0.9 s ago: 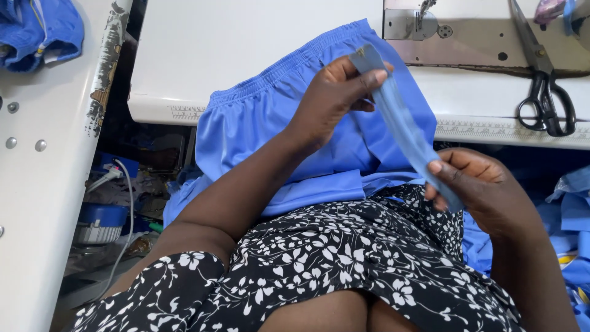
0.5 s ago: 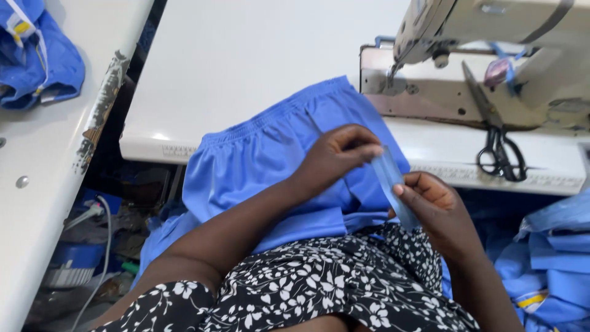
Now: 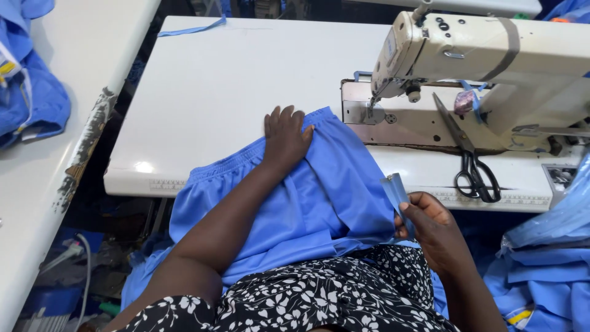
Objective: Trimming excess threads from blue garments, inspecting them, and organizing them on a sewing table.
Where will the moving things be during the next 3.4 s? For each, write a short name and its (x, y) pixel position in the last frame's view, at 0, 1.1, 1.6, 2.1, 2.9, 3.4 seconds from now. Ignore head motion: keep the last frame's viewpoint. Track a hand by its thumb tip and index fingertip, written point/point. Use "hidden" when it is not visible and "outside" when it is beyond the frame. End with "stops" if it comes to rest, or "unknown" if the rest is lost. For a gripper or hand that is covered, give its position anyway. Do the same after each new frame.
light blue fabric strip: (399, 203) (367, 172) (350, 164) (351, 156) (348, 147) (346, 143)
clear plastic bag of fried buns: hidden (397, 25) (397, 25) (397, 25) (397, 41) (398, 43)
left hand: (313, 128)/(304, 120) (331, 158)/(330, 129) (313, 140)/(316, 138) (314, 135)/(315, 133) (322, 124)/(311, 131) (321, 120)/(311, 131)
right hand: (402, 206)/(397, 204) (349, 149)/(346, 145) (410, 119)/(412, 126) (457, 56)/(470, 69) (412, 25)/(422, 21) (430, 13)/(434, 15)

